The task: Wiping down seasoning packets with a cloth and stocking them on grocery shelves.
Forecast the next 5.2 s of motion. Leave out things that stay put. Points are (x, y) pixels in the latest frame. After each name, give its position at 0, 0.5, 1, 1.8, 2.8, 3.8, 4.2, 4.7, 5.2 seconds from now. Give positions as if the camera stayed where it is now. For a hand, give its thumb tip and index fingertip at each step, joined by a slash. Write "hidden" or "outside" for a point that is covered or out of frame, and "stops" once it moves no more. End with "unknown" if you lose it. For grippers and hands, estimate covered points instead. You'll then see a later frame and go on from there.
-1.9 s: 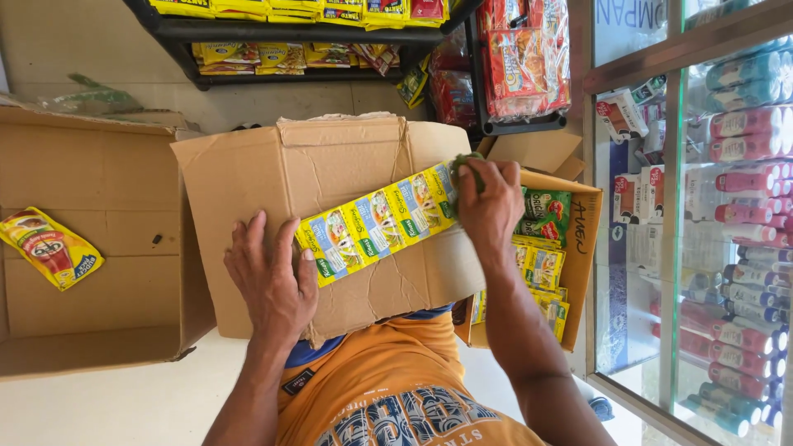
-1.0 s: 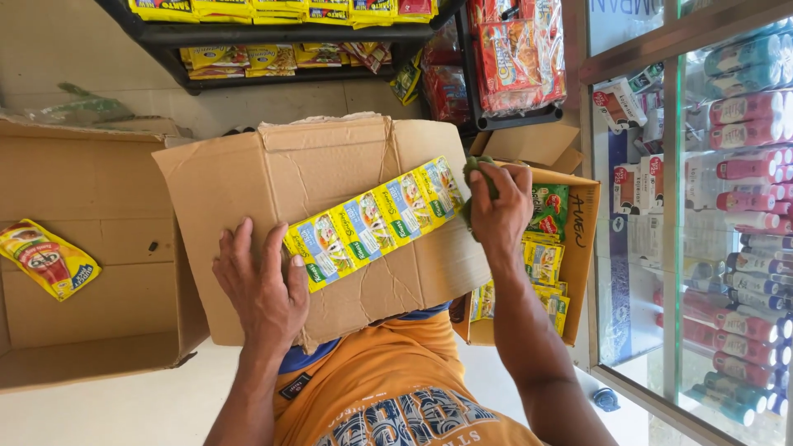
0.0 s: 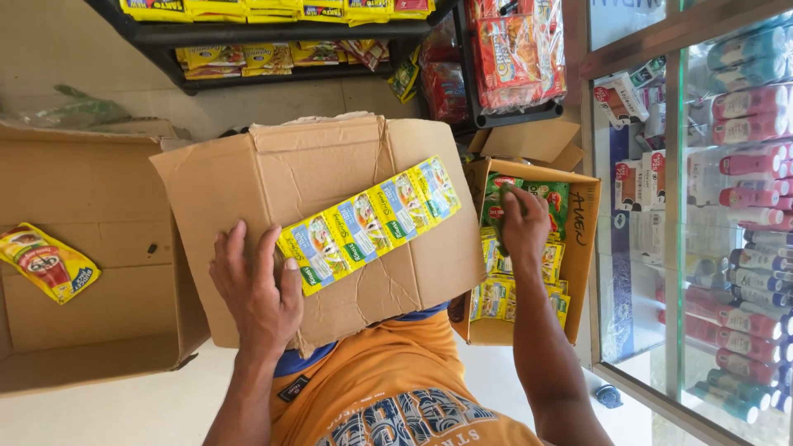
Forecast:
green cloth: (503, 223) (501, 260) (524, 260) stops
short yellow Knorr sachet strip: (369, 224) (375, 223) (376, 221) (377, 186) outside outside outside outside outside
left hand: (293, 261)/(280, 228) (315, 247)/(296, 220) (324, 246)/(304, 229) (307, 189)/(284, 155) unknown
right hand: (510, 197)/(507, 190) (501, 251)/(504, 246) (478, 190)/(480, 173) (450, 178)/(443, 170) outside outside outside outside outside

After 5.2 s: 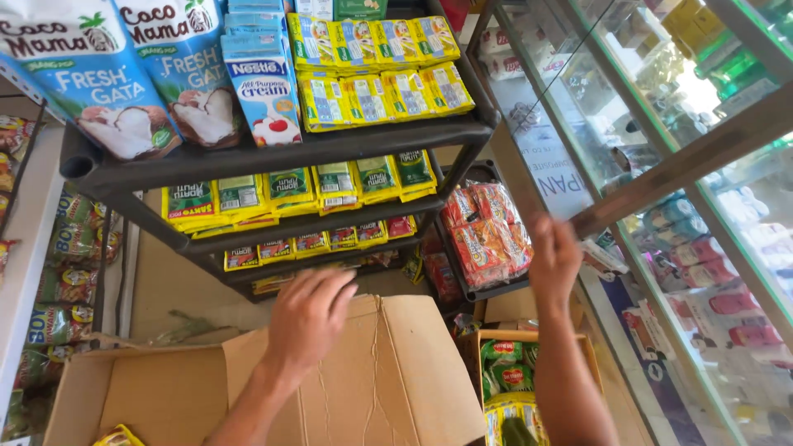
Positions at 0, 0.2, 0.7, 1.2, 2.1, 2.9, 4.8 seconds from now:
green cloth: (517, 432) (517, 432) (517, 432) outside outside outside outside
long yellow Knorr sachet strip: hidden hidden (564, 432) (564, 432) (564, 432) (562, 441) outside
left hand: (349, 287)/(350, 272) (319, 357)/(318, 342) (310, 408)/(312, 402) (314, 412)/(315, 406) (313, 412)/(315, 408) (316, 414)/(318, 408) (578, 427)/(583, 425)
right hand: (540, 225)/(534, 219) (525, 316)/(520, 313) (615, 420)/(612, 414) outside/(546, 440) outside/(519, 442) outside outside

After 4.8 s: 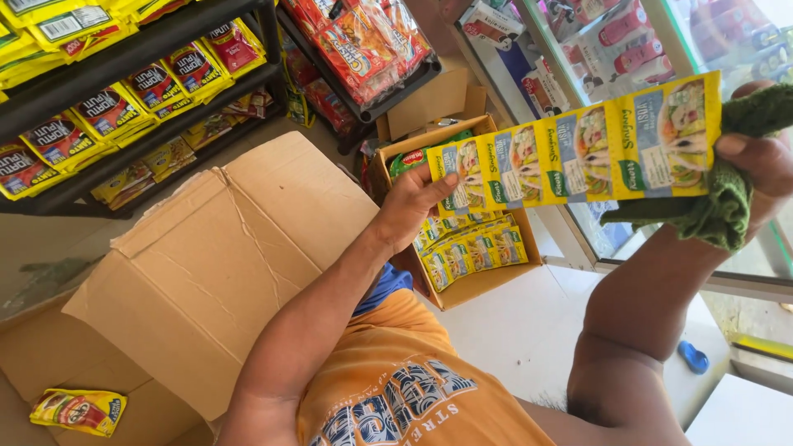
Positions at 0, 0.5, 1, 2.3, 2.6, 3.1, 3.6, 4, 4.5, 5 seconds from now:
green cloth: (722, 192) (562, 181) (315, 245) (162, 364) (213, 297) (181, 316) (172, 364) (141, 359) (191, 341) (198, 331)
long yellow Knorr sachet strip: (572, 155) (396, 214) (238, 301) (247, 294) (245, 290) (247, 291) (226, 320) (229, 303) (232, 298) (241, 296)
left hand: (455, 183)/(461, 181) (287, 274)/(291, 264) (172, 357)/(181, 353) (154, 353)/(177, 337) (169, 345)/(177, 339) (158, 352)/(171, 347) (114, 384)/(126, 346) (107, 398)/(122, 347) (160, 354)/(114, 346) (157, 353)/(116, 347)
right hand: (722, 143)/(739, 126) (539, 182)/(561, 135) (297, 243)/(301, 218) (160, 390)/(149, 382) (221, 315)/(210, 301) (185, 337)/(185, 326) (179, 390)/(163, 368) (147, 380)/(136, 365) (196, 361)/(181, 354) (200, 352)/(189, 339)

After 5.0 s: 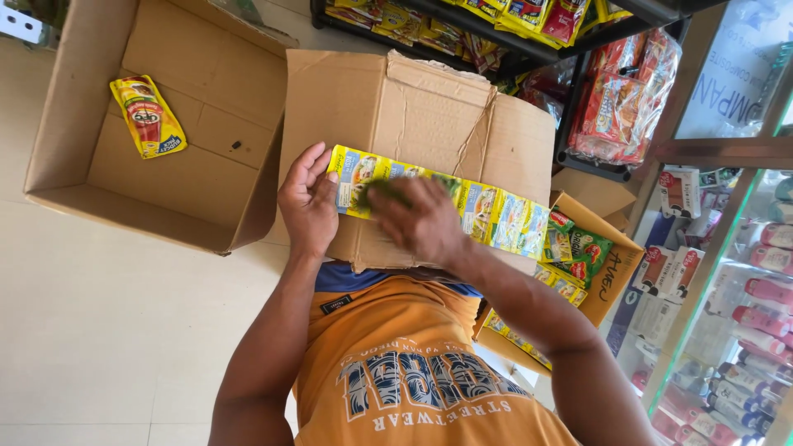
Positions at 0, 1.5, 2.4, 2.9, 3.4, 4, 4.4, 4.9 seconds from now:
green cloth: (384, 192) (440, 179) (418, 190) (430, 212) (446, 199) (443, 223) (456, 186) (487, 188)
long yellow Knorr sachet strip: (444, 203) (448, 202) (461, 206) (454, 203) (456, 208) stops
left hand: (331, 174)/(319, 141) (391, 190)/(391, 166) (374, 183)/(388, 158) (374, 184)/(388, 158) (375, 188)/(388, 164) (390, 192)/(388, 162) stops
right hand: (372, 208)/(370, 190) (407, 182)/(411, 172) (387, 200)/(387, 196) (419, 213)/(418, 210) (430, 209)/(433, 197) (428, 229)/(428, 224) (437, 192)/(441, 187) (471, 192)/(474, 192)

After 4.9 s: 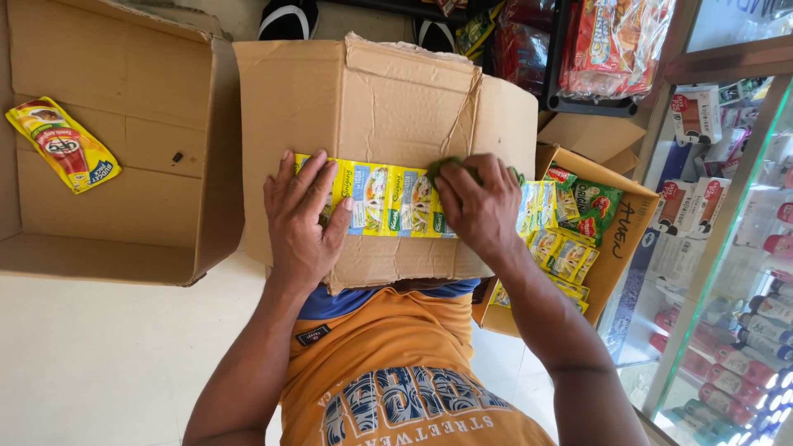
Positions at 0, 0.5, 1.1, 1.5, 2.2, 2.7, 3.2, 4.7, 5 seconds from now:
green cloth: (456, 171) (454, 161) (448, 169) (370, 181) (467, 173) (481, 173) (498, 190) (454, 155) (457, 190)
long yellow Knorr sachet strip: (428, 203) (425, 203) (419, 203) (417, 202) (422, 203) (431, 199) (425, 200) (399, 192) (396, 192)
left hand: (348, 198)/(338, 164) (348, 200)/(336, 166) (342, 199)/(332, 165) (329, 195)/(330, 165) (327, 194)/(329, 165) (326, 194)/(327, 163) (304, 187)/(313, 168) (365, 204)/(356, 172) (365, 204)/(356, 171)
right hand: (439, 179)/(443, 176) (438, 165)/(442, 169) (429, 174)/(434, 173) (349, 199)/(352, 186) (458, 184)/(462, 177) (470, 178)/(476, 171) (475, 203)/(503, 171) (446, 164)/(449, 160) (443, 193)/(447, 189)

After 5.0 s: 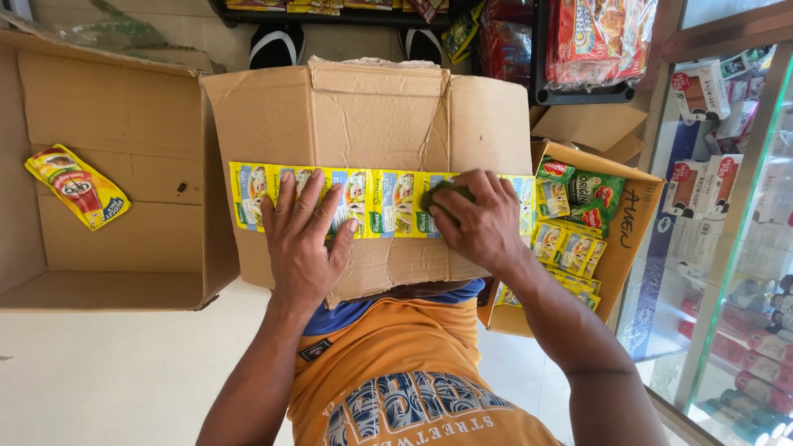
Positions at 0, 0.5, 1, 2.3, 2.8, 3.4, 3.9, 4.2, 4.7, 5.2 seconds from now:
green cloth: (444, 195) (484, 165) (488, 163) (471, 162) (488, 165) (463, 202) (475, 205) (508, 194) (472, 207) (472, 208)
left hand: (353, 218)/(342, 186) (353, 217)/(341, 187) (351, 217)/(339, 188) (351, 220)/(339, 189) (352, 220)/(341, 188) (354, 221)/(342, 190) (354, 221)/(340, 189) (353, 221)/(342, 190) (307, 217)/(320, 200) (374, 225)/(357, 194)
right hand: (430, 199)/(434, 194) (470, 166)/(477, 163) (475, 171)/(474, 162) (451, 170)/(454, 172) (468, 174)/(464, 174) (451, 217)/(449, 204) (464, 220)/(461, 209) (491, 209)/(499, 185) (438, 232)/(449, 196) (410, 235)/(406, 222)

